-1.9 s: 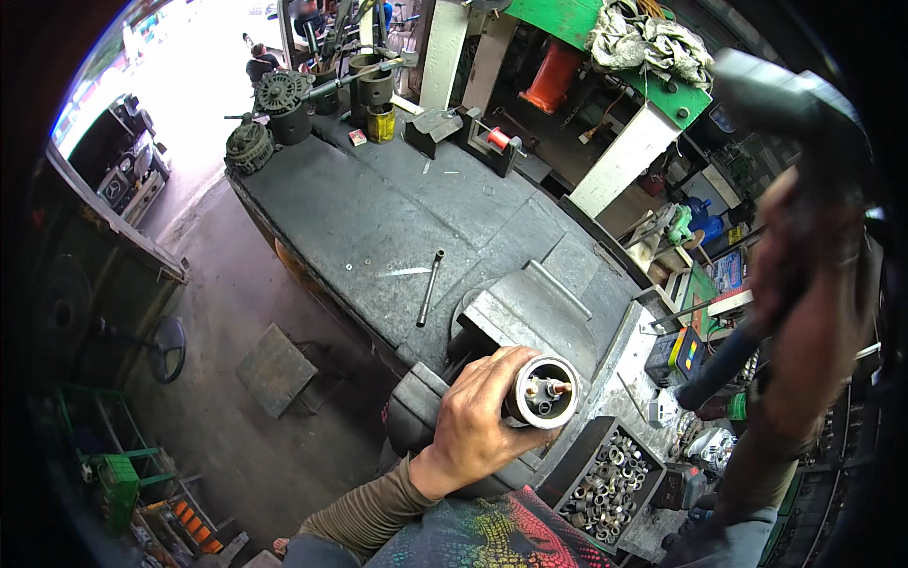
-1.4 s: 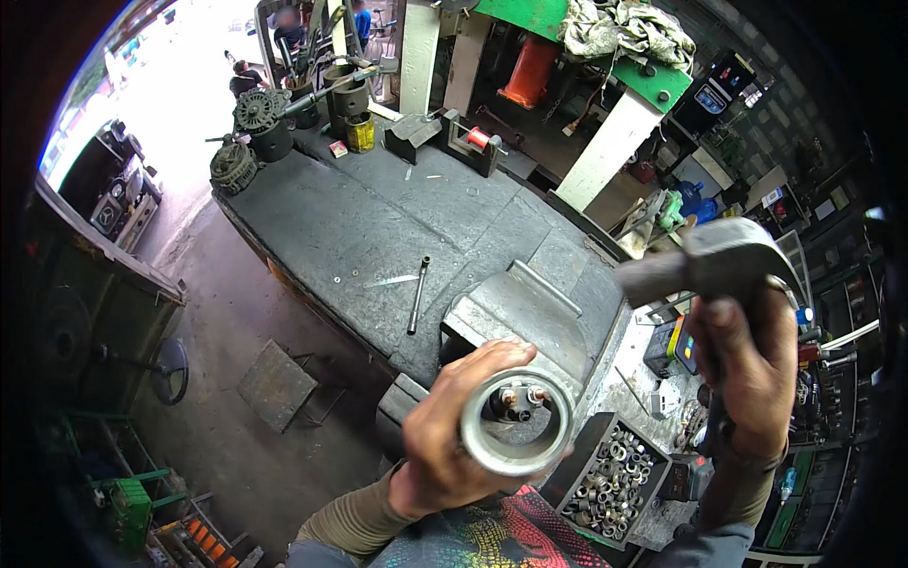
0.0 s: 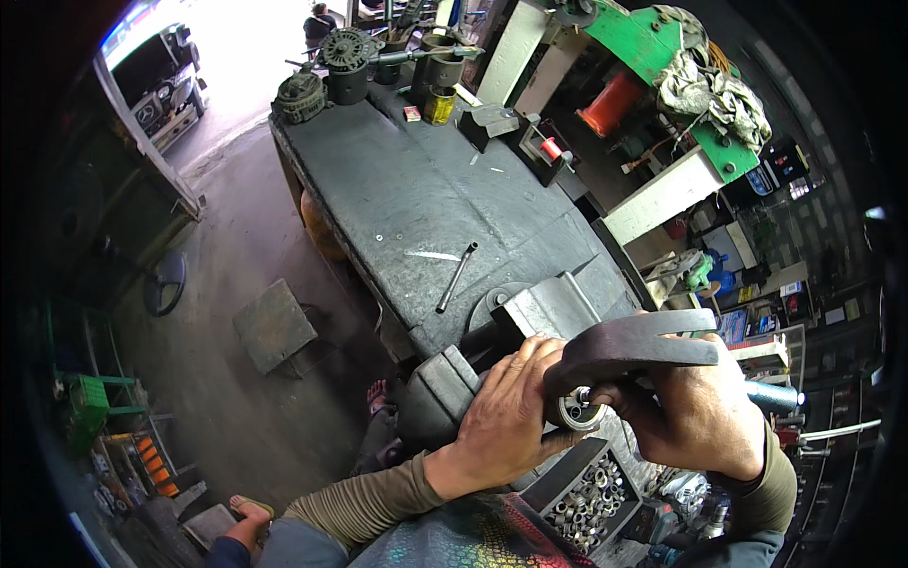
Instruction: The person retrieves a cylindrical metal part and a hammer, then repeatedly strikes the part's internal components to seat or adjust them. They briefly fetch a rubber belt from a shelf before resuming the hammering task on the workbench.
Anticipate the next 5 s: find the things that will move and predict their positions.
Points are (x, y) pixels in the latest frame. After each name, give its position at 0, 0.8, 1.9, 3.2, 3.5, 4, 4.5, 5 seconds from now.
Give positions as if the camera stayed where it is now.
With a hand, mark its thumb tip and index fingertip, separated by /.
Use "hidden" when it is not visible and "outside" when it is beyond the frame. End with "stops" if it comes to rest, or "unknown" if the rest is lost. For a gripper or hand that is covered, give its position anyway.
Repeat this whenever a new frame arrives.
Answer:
grooved hollow steel pulley: (577, 408) (587, 394) (571, 401) (530, 412) (529, 412) (532, 408) (533, 417) (543, 397)
claw hammer with blue handle: (641, 352) (729, 345) outside (428, 479) (405, 479) (404, 474) outside (358, 543)
left hand: (582, 435)/(560, 345) (599, 441)/(592, 344) (531, 449)/(599, 407) (502, 427)/(553, 430) (497, 428)/(557, 433) (502, 423)/(566, 430) (500, 423)/(565, 432) (517, 424)/(593, 432)
right hand: (611, 401)/(611, 369) (691, 389)/(703, 339) outside/(563, 566) (438, 431)/(466, 439) (415, 423)/(451, 458) (408, 435)/(443, 477) (438, 450)/(465, 487) (372, 490)/(388, 519)

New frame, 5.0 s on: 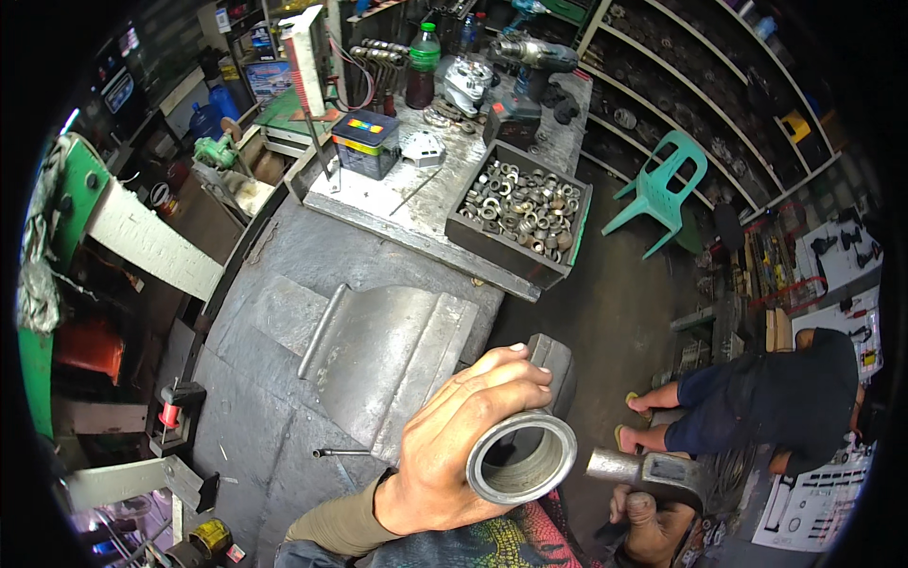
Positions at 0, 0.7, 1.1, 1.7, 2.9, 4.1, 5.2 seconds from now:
grooved hollow steel pulley: (521, 456) (508, 407) (512, 402) (519, 395) (461, 432) (472, 393) (525, 408)
claw hammer with blue handle: (667, 479) (632, 518) (568, 536) (585, 504) (631, 269) (361, 453) (282, 353)
left hand: (549, 455)/(540, 385) (532, 454)/(530, 374) (516, 445)/(526, 378) (526, 439)/(532, 375) (547, 408)/(427, 380) (494, 348)/(441, 416) (551, 337)/(459, 439)
right hand: (623, 490)/(636, 458) (589, 525)/(603, 492) (525, 526)/(543, 498) (563, 518)/(562, 493) (624, 298)/(616, 296) (472, 464)/(431, 469) (366, 397)/(301, 379)

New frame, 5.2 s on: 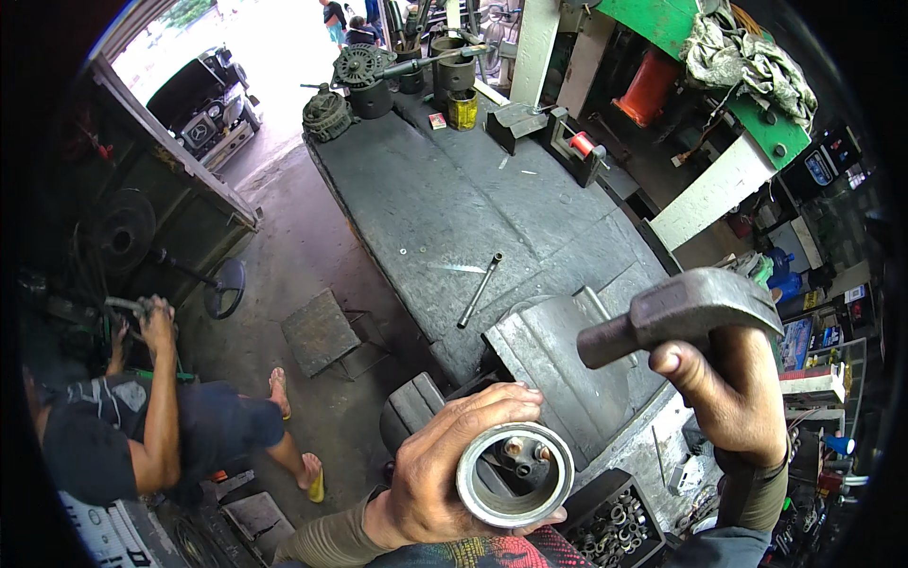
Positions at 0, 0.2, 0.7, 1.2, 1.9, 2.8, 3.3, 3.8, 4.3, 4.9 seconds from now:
grooved hollow steel pulley: (514, 474) (515, 470) (529, 469) (533, 464) (528, 455) (493, 465) (507, 449) (515, 448) (529, 473) (507, 446)
claw hammer with blue handle: (695, 312) (694, 327) (688, 325) (690, 348) (755, 370) (699, 397) (703, 389) (694, 364) (706, 376) (693, 421)
left hand: (554, 522)/(529, 406) (556, 525)/(535, 407) (571, 514)/(547, 408) (547, 504)/(539, 411) (539, 495)/(535, 406) (529, 514)/(520, 409) (526, 484)/(528, 403) (528, 490)/(527, 401) (542, 514)/(554, 416) (517, 489)/(533, 406)
right hand: (649, 360)/(652, 309) (653, 373)/(651, 337) (667, 364)/(665, 328) (649, 413)/(660, 349) (705, 432)/(699, 335) (666, 427)/(665, 398) (635, 479)/(659, 397) (677, 403)/(685, 337) (669, 403)/(667, 377) (642, 462)/(650, 420)

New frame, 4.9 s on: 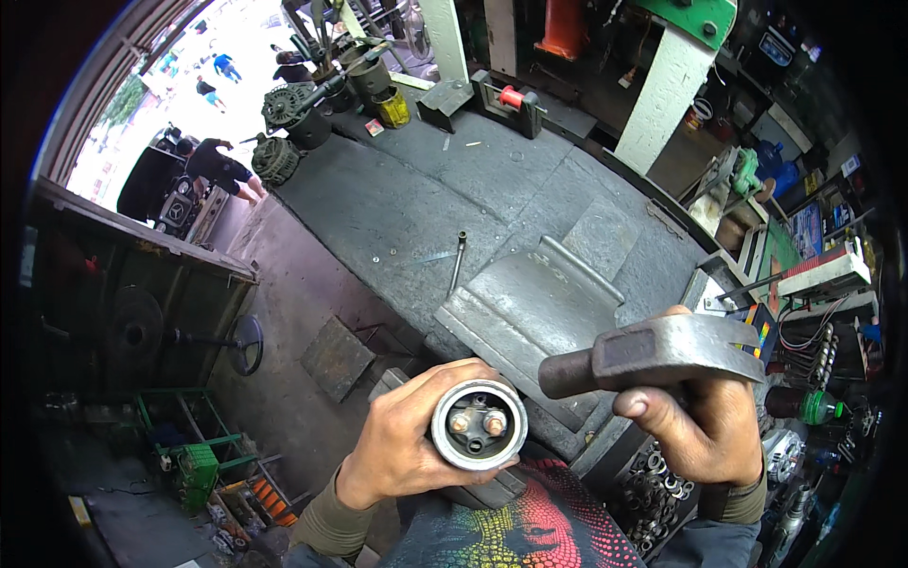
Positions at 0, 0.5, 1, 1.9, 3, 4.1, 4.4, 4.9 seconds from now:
grooved hollow steel pulley: (478, 423) (497, 415) (506, 416) (486, 416) (424, 409) (499, 416) (502, 408) (413, 307)
claw hammer with blue handle: (667, 355) (819, 358) (693, 365) (616, 499) (640, 492) outside (574, 546) (554, 548)
left hand: (503, 464)/(492, 377) (510, 461)/(499, 366) (523, 470)/(515, 372) (490, 456)/(505, 376) (445, 486)/(472, 338) (474, 451)/(524, 394) (483, 445)/(526, 391) (370, 407)/(527, 230)
right hand: (607, 419)/(617, 364) (714, 421)/(720, 340) (662, 384)/(663, 373) (556, 507)/(580, 483) (601, 497)/(607, 480) (488, 548)/(547, 541) (510, 528)/(553, 516) (527, 537)/(538, 528)

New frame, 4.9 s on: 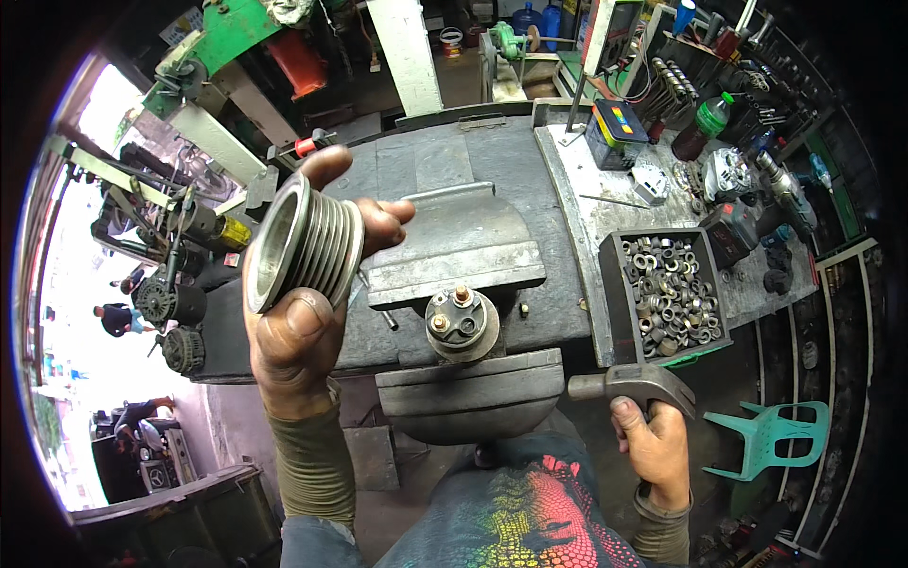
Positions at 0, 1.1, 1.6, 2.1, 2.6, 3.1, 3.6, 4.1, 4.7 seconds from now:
grooved hollow steel pulley: (305, 248) (473, 314) (483, 319) (484, 317) (366, 186) (364, 241) (459, 288) (459, 285) (451, 300)
claw hammer with blue handle: (641, 386) (591, 500) (543, 457) (571, 466) (602, 497) (641, 428) hidden hidden (430, 140)
left hand: (314, 308)/(346, 166) (454, 381)/(507, 299) (460, 364)/(511, 297) (470, 364)/(513, 292) (319, 224)/(437, 145) (360, 251)/(402, 211) (532, 319)/(456, 261) (525, 311)/(420, 264) (508, 296)/(405, 292)
right hand: (611, 400)/(613, 389) (553, 492)/(564, 483) (476, 432)/(525, 420) (526, 445)/(551, 427) (579, 489)/(565, 498) (619, 433)/(611, 439) (606, 298)/(610, 328) (590, 238)/(574, 250) (432, 179)/(424, 168)

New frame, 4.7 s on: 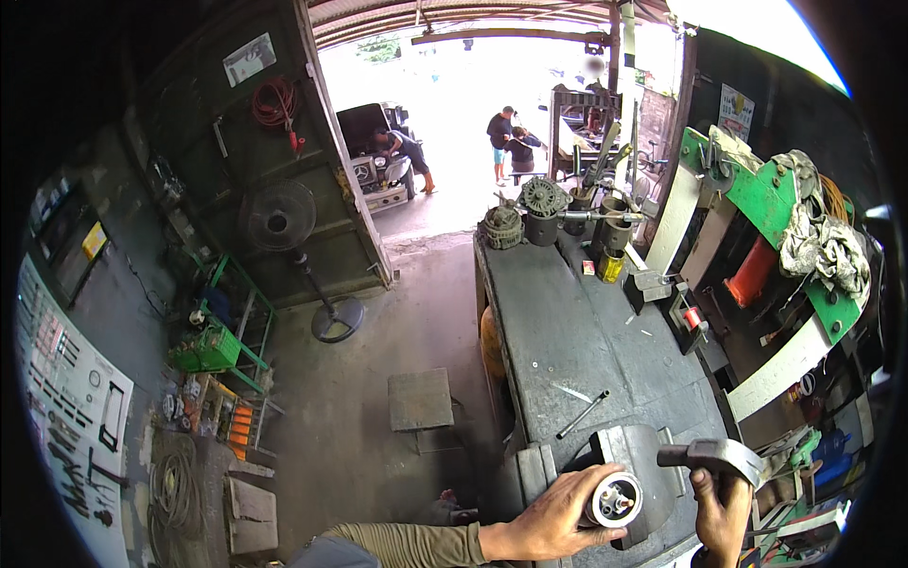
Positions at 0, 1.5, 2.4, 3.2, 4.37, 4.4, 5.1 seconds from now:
claw hammer with blue handle: (721, 459) (662, 480) (658, 440) (687, 435) (695, 445) (696, 445) (715, 459)
right hand: (696, 470)/(701, 459) (627, 518)/(626, 492) (633, 478)/(637, 456) (654, 470)/(660, 449) (664, 488)/(675, 464) (665, 485)/(676, 462) (685, 474)/(691, 464)

